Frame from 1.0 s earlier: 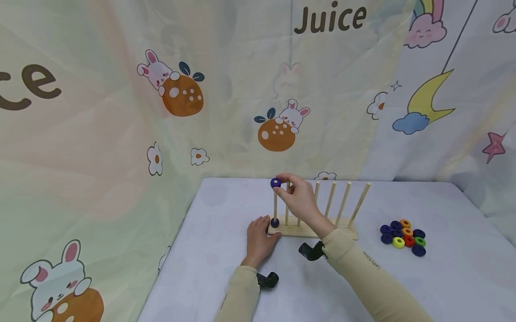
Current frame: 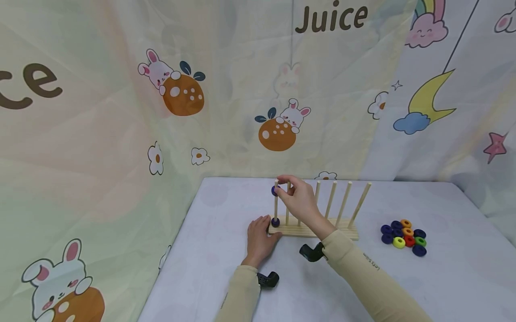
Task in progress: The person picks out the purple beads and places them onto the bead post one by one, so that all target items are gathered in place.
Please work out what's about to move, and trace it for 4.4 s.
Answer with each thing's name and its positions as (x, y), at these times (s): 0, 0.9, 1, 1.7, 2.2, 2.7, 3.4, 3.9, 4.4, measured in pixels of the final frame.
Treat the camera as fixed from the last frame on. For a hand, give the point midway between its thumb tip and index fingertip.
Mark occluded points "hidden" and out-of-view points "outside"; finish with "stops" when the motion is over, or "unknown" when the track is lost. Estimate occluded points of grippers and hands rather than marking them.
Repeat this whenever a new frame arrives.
purple bead: (275, 191) (276, 218) stops
right hand: (278, 185) (285, 189) (288, 194) (294, 212) (295, 226) (303, 235) (318, 238) (333, 238) (345, 235)

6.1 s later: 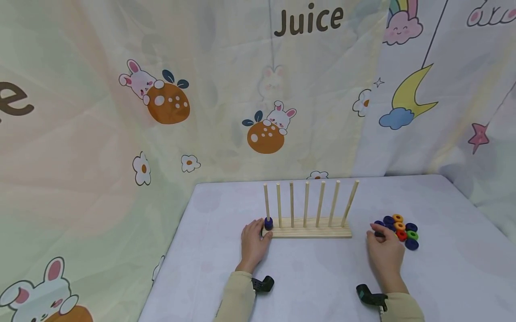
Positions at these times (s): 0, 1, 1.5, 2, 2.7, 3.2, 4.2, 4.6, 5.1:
purple bead: (379, 233) (379, 234) (377, 234) (375, 234) (370, 234) (367, 231) (348, 232) (340, 233) (328, 237)
right hand: (375, 229) (384, 231) (384, 233) (380, 233) (373, 236) (370, 234) (350, 234) (342, 235) (330, 239)

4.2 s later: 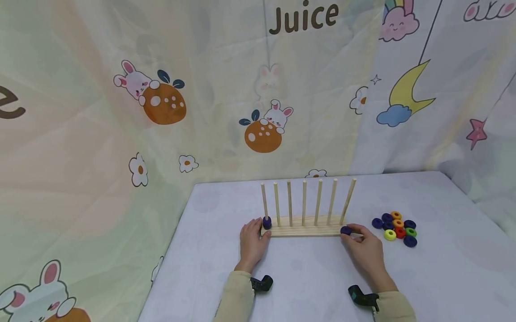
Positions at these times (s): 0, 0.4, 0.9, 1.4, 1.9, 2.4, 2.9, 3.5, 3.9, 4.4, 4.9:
purple bead: (346, 231) (337, 231) (326, 235) (321, 237) (315, 240) (311, 241) (306, 243) (304, 243) (301, 242) (298, 236) (294, 229)
right hand: (348, 232) (340, 233) (328, 237) (322, 240) (317, 243) (313, 244) (308, 246) (306, 247) (302, 245) (299, 240) (295, 231)

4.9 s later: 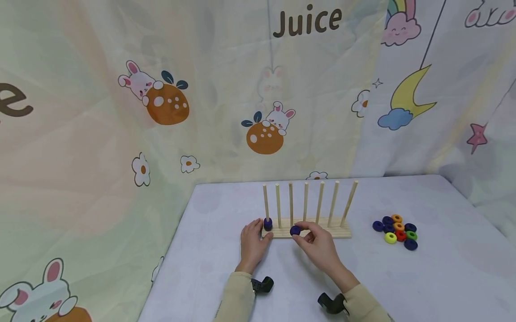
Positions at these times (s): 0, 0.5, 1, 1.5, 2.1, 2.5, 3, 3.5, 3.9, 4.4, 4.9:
purple bead: (295, 231) (294, 223) (290, 223) (287, 216) (286, 208) (283, 200) (278, 191) (276, 187) (273, 185) (268, 184) (266, 183)
right hand: (297, 233) (294, 226) (291, 225) (287, 218) (285, 210) (282, 202) (278, 192) (275, 188) (271, 186) (267, 184) (265, 184)

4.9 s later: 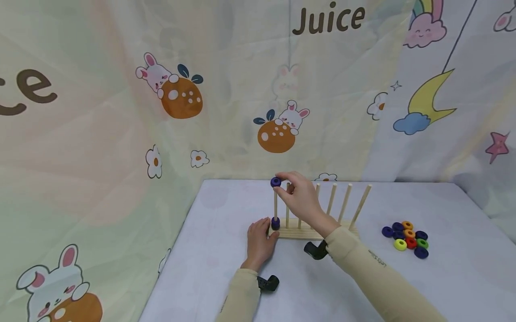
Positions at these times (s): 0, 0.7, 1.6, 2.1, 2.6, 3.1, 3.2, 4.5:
purple bead: (276, 182) (275, 187) (276, 217) stops
right hand: (277, 183) (277, 189) (285, 190) (293, 202) (300, 216) (312, 226) (315, 227) (341, 237)

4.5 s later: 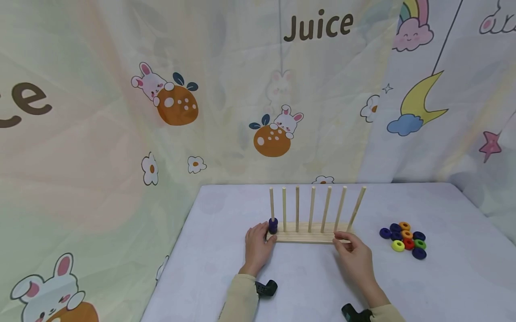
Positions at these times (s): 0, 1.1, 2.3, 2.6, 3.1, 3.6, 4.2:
right hand: (338, 239) (371, 237) (418, 243) (427, 246) (431, 250) stops

